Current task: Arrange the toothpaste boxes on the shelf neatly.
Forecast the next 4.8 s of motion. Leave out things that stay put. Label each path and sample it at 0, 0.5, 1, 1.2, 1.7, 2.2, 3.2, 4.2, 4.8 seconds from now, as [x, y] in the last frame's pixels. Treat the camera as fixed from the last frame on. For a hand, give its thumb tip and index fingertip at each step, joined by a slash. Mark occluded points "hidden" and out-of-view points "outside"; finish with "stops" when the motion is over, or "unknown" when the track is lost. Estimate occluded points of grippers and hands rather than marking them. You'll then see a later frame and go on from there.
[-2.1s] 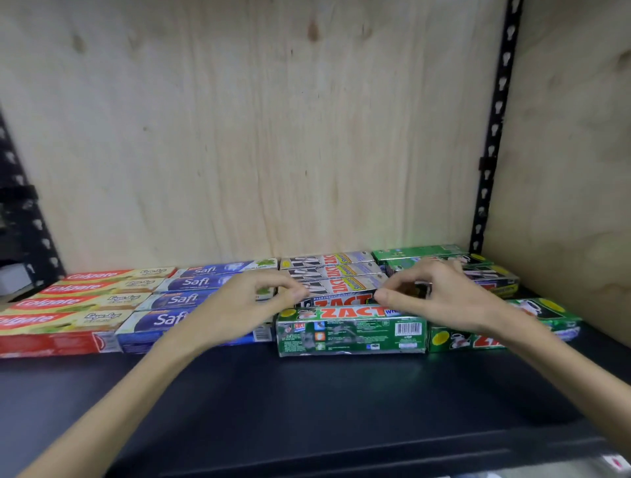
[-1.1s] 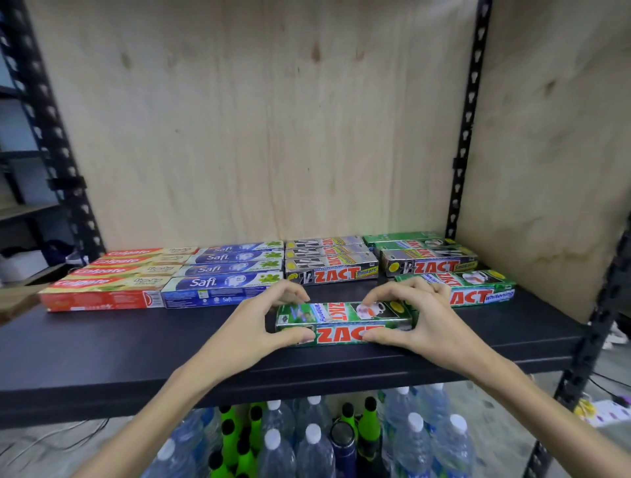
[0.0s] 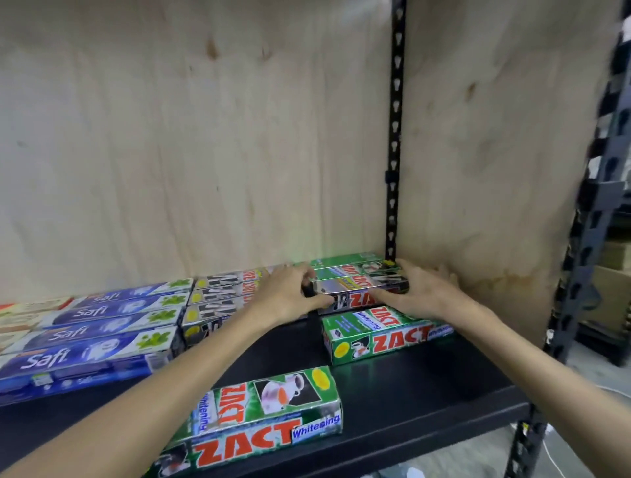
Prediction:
gray Zact Smokers toothpaste box: [357, 288] [358, 273] [266, 344] [243, 400] [213, 455] [191, 421] [256, 331] [255, 335] [254, 340]
left hand: [332, 300]/[315, 279] [325, 281]/[303, 247] [206, 341]/[195, 292] [172, 388]/[164, 335] outside/[199, 415] outside/[188, 380] [197, 350]/[205, 317] [183, 342]/[186, 308] [309, 265]/[300, 259]
right hand: [369, 286]/[392, 259] [383, 274]/[403, 247] [321, 354]/[345, 308] [297, 411]/[334, 344] outside/[294, 411] [256, 446]/[227, 413] [279, 341]/[288, 293] [275, 313]/[298, 285] [364, 248]/[372, 252]

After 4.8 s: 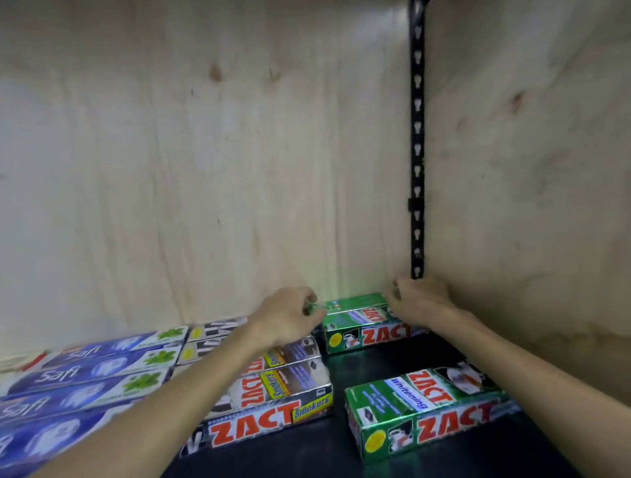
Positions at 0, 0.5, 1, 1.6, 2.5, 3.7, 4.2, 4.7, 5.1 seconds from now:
green Zact Whitening toothpaste box: [355, 303] [356, 299] [358, 288] [367, 277] [349, 270] [329, 285] [235, 389] [176, 393] [213, 365]
left hand: [324, 310]/[313, 301] [323, 312]/[311, 293] [330, 305]/[325, 290] [354, 311]/[340, 286] [315, 268]/[323, 262] [295, 299]/[278, 273] [198, 347]/[196, 351] [233, 384]/[212, 341] [203, 382]/[210, 333]
right hand: [388, 287]/[397, 291] [379, 289]/[395, 278] [377, 274]/[388, 251] [398, 243]/[407, 239] [383, 262]/[389, 223] [361, 295]/[366, 265] [268, 369]/[312, 363] [243, 389]/[216, 392] [292, 343]/[303, 284]

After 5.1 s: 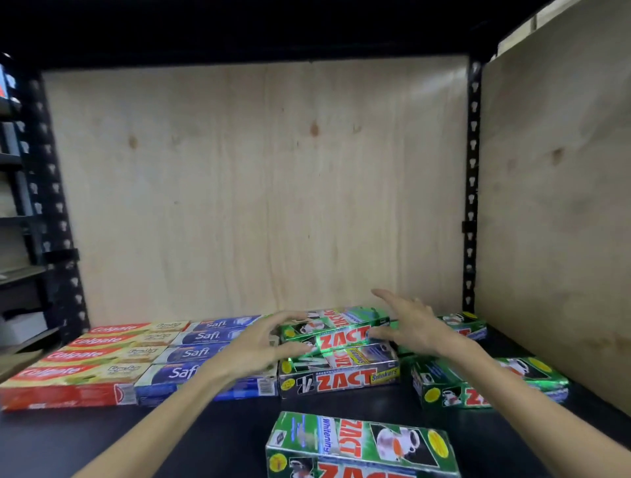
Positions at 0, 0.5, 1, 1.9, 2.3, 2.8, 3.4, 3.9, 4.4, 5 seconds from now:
green Zact Whitening toothpaste box: [333, 330] [402, 288] [416, 306] [415, 309] [414, 309] [428, 313] stops
green Zact Whitening toothpaste box: [452, 326] [452, 326] [452, 326] [452, 326] [452, 326] [446, 330] [436, 314] [348, 335] [306, 357] [309, 341]
left hand: [313, 346]/[312, 316] [377, 302]/[367, 285] [393, 318]/[385, 306] [388, 378]/[383, 317] [387, 380]/[380, 319] [417, 341]/[398, 318] [407, 317]/[395, 299] [305, 337]/[306, 318] [317, 328]/[311, 327] [285, 362]/[302, 321]
right hand: [367, 330]/[374, 287] [428, 292]/[433, 278] [438, 304]/[449, 298] [437, 304]/[444, 294] [442, 305]/[446, 296] [448, 302]/[447, 302] [451, 327]/[449, 296] [361, 347]/[382, 319] [344, 352]/[337, 376] [344, 342]/[346, 298]

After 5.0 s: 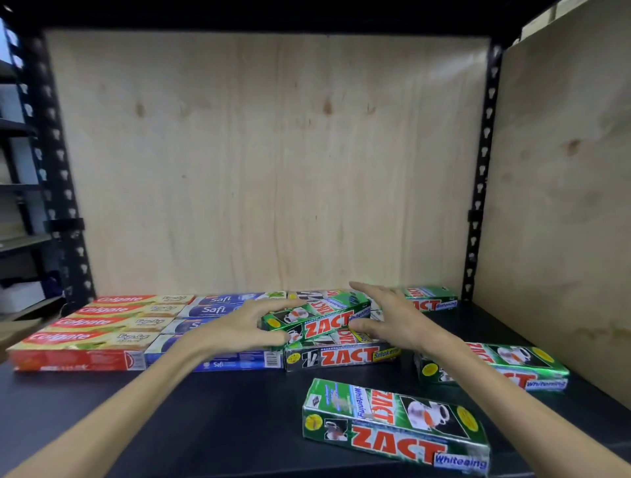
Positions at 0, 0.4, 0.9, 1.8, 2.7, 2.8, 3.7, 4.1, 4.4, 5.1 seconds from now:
green Zact Whitening toothpaste box: [317, 317] [340, 302] [440, 303] [423, 311] stops
green Zact Whitening toothpaste box: [496, 367] [496, 367] [496, 367] [496, 367] [491, 366] [501, 370] [479, 361] [466, 342] [445, 328] [441, 327]
left hand: [292, 337]/[309, 299] [318, 314]/[311, 287] [416, 311]/[403, 289] [396, 311]/[385, 291] [466, 366]/[448, 336] [456, 354]/[440, 329] [492, 389]/[456, 352] [455, 352]/[434, 326] [421, 330]/[404, 308] [419, 325]/[397, 297]
right hand: [348, 321]/[351, 280] [369, 307]/[376, 280] [468, 313]/[471, 289] [445, 317]/[444, 287] [512, 371]/[509, 333] [531, 389]/[529, 339] [508, 381]/[504, 354] [480, 350]/[500, 312] [458, 335]/[479, 300] [451, 330]/[469, 298]

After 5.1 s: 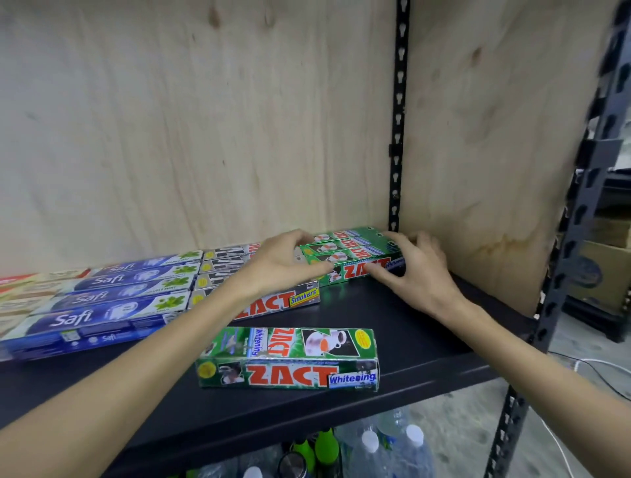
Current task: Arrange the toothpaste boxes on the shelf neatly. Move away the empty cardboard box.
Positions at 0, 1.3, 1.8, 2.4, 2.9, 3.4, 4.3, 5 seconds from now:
green Zact Whitening toothpaste box: [289, 358] [143, 422] [213, 368] [373, 311] [383, 285] [368, 278] stops
left hand: [333, 263]/[315, 238] outside/[113, 441] [117, 431]/[141, 357] [335, 341]/[322, 299] [355, 303]/[343, 269] [337, 290]/[306, 253] [337, 300]/[294, 251] outside/[187, 414]
right hand: [368, 264]/[386, 232] [187, 464]/[137, 465] [230, 386]/[249, 318] [401, 323]/[400, 282] [409, 292]/[411, 261] [387, 281]/[392, 240] [376, 292]/[399, 236] outside/[312, 414]

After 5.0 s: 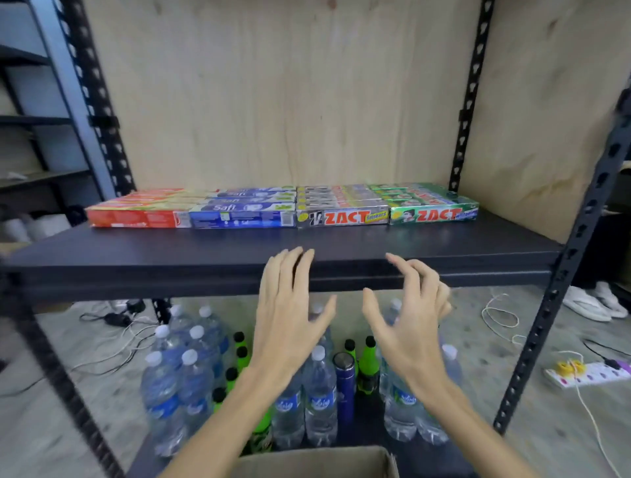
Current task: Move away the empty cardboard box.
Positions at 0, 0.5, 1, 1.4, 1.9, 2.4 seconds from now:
empty brown cardboard box: [311, 464] [311, 464] [311, 464] outside outside outside
left hand: [334, 292]/[310, 251] [265, 461]/[238, 420] outside outside outside outside
right hand: [367, 292]/[388, 258] [333, 456]/[353, 416] outside outside outside outside

